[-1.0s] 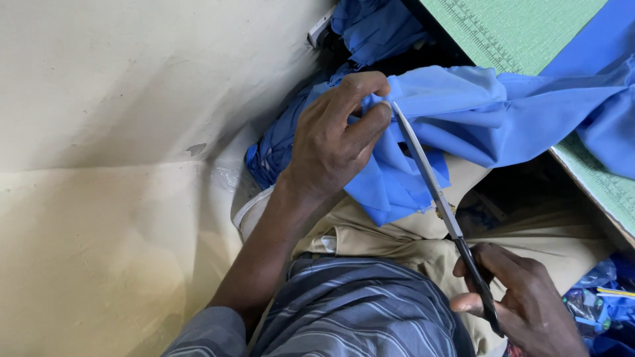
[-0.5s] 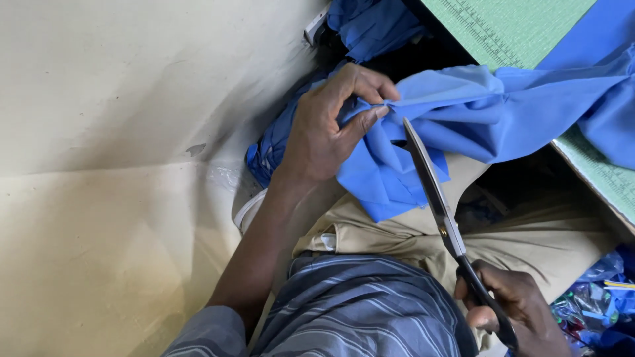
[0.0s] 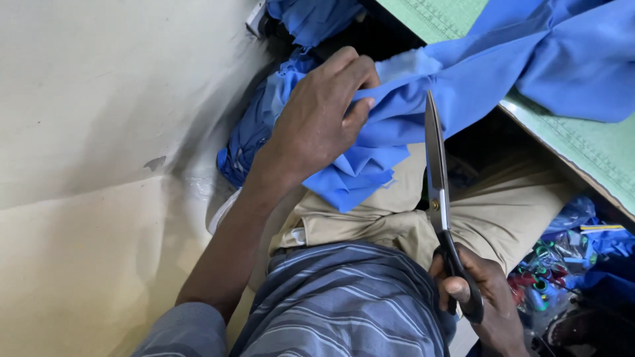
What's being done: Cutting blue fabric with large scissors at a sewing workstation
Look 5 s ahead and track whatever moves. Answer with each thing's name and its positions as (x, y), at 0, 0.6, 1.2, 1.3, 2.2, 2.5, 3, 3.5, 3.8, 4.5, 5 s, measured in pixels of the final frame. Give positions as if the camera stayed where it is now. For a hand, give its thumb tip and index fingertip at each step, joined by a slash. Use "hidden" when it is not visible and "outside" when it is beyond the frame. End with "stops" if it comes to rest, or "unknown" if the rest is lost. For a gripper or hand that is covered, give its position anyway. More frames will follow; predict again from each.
large black-handled scissors: (440, 208) (428, 208) (435, 203) (436, 205) (481, 232) (410, 219) (385, 192) (401, 191) (398, 199) (411, 206) (437, 208)
blue fabric garment: (481, 74) (490, 73) (483, 70) (483, 70) (513, 72) (476, 97) (445, 87) (429, 84) (439, 86) (440, 87) (476, 87)
left hand: (371, 102)/(368, 94) (408, 88)/(401, 104) (407, 88)/(403, 101) (404, 85)/(407, 93) (444, 137)/(435, 130) (331, 118)/(330, 106) (293, 84)/(302, 101) (309, 87)/(311, 102) (315, 92)/(320, 112) (311, 85)/(308, 93) (380, 104)/(366, 103)
right hand: (450, 276)/(431, 278) (453, 291)/(414, 274) (433, 279)/(433, 272) (436, 280)/(436, 276) (488, 315)/(454, 297) (421, 295)/(420, 295) (409, 281)/(396, 256) (413, 269)/(421, 255) (420, 285)/(413, 264) (426, 281)/(435, 279) (445, 278)/(431, 279)

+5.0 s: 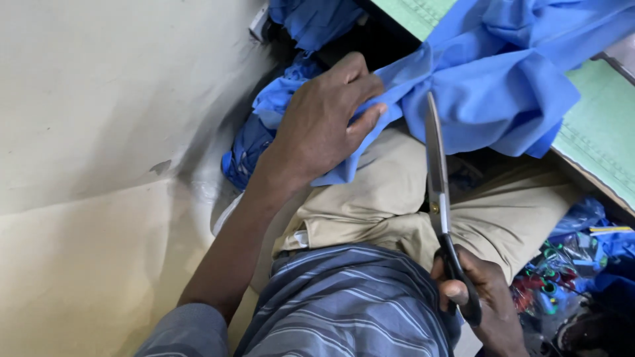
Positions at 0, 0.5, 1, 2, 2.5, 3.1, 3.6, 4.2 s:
large black-handled scissors: (440, 210) (421, 210) (421, 210) (457, 237) (400, 225) (397, 227) (380, 214) (384, 219)
blue fabric garment: (476, 89) (480, 85) (469, 84) (481, 117) (434, 110) (432, 109) (415, 100) (405, 98)
left hand: (381, 107)/(366, 106) (394, 96)/(401, 98) (393, 99)/(393, 109) (404, 183)/(409, 178) (351, 137)/(357, 135) (326, 130)/(322, 119) (307, 121)/(312, 113) (304, 129)/(310, 115)
right hand: (448, 281)/(435, 282) (444, 294)/(412, 275) (435, 293)/(415, 280) (461, 328)/(439, 304) (416, 296)/(407, 297) (406, 296)/(406, 301) (404, 286)/(396, 281) (412, 289)/(400, 292)

